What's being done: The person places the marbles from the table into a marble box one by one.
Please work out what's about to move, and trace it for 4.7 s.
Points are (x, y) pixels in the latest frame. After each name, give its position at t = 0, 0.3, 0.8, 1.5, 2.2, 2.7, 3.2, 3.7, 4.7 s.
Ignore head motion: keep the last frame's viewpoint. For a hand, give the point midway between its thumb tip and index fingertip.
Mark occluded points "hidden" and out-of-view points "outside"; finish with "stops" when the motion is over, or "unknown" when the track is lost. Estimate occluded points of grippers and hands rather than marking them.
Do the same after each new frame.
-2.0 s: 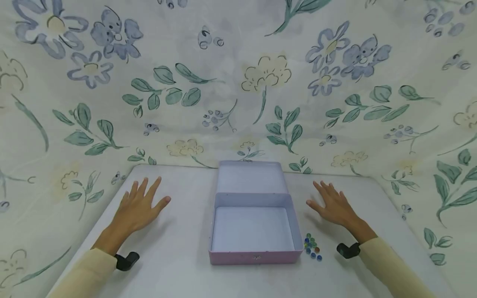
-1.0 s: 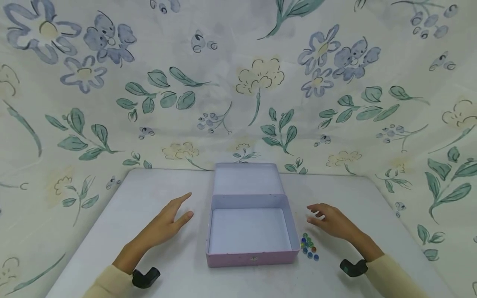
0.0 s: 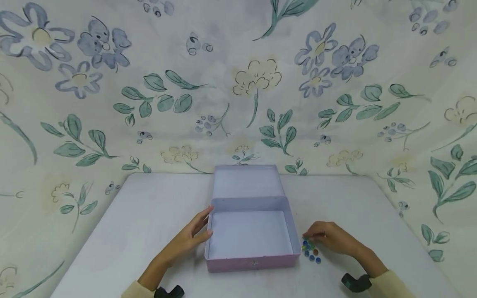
green glass marble: (306, 238) (306, 238) (304, 238) (303, 237) (304, 228) (302, 216) (294, 211) (279, 208) (242, 209)
right hand: (294, 238) (293, 237) (290, 238) (290, 234) (294, 227) (291, 217) (282, 211) (265, 209) (230, 210)

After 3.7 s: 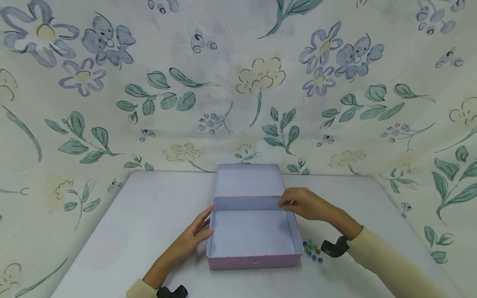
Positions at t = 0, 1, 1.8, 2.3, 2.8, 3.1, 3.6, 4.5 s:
green glass marble: (281, 207) (244, 208) (237, 224) (238, 228) (239, 228) (239, 228) (244, 226) (244, 226)
right hand: (268, 208) (232, 208) (224, 224) (225, 229) (226, 228) (226, 228) (225, 221) (268, 206)

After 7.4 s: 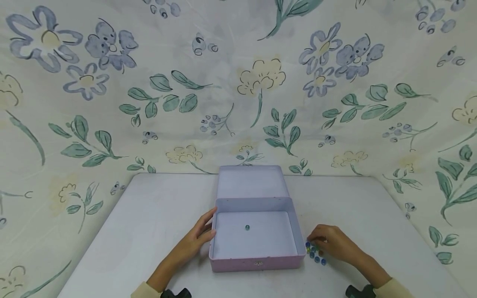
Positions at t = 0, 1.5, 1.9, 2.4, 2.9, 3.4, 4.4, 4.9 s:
green glass marble: (312, 242) (314, 231) (311, 225) (301, 217) (289, 213) (274, 210) (247, 209) (244, 215)
right hand: (297, 240) (301, 230) (298, 224) (289, 216) (276, 213) (261, 211) (236, 211) (232, 216)

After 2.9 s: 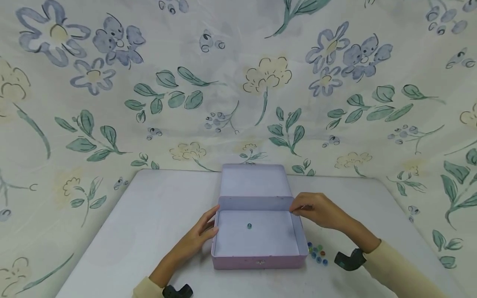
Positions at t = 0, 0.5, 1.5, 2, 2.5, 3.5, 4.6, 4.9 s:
green glass marble: (292, 212) (277, 209) (250, 207) (247, 213) (246, 219) stops
right hand: (279, 212) (264, 210) (239, 209) (234, 214) (233, 219) (236, 222) (235, 216) (237, 210)

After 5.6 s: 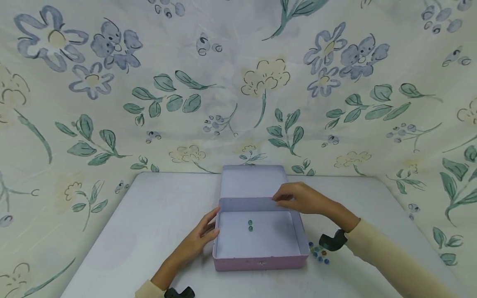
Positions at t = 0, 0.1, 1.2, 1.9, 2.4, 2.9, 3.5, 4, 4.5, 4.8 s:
dark blue glass marble: (311, 244) (311, 244) (311, 244) (311, 244) (311, 244) (310, 243) (310, 244) (310, 242) (310, 238) (314, 233)
right hand: (263, 203) (268, 204) (299, 222) (299, 235) (297, 239) (296, 242) (295, 243) (296, 240) (298, 238) (301, 232)

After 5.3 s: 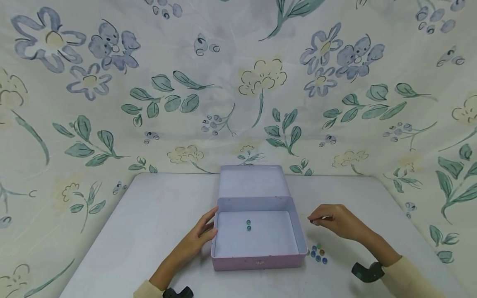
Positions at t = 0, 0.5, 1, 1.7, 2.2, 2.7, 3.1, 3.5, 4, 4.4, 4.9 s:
dark blue glass marble: (312, 221) (300, 213) (281, 205) (257, 207) (252, 215) (252, 221) (254, 224) stops
right hand: (299, 221) (287, 212) (268, 206) (245, 207) (239, 214) (241, 219) (240, 224) (240, 225) (240, 225) (242, 213) (259, 204)

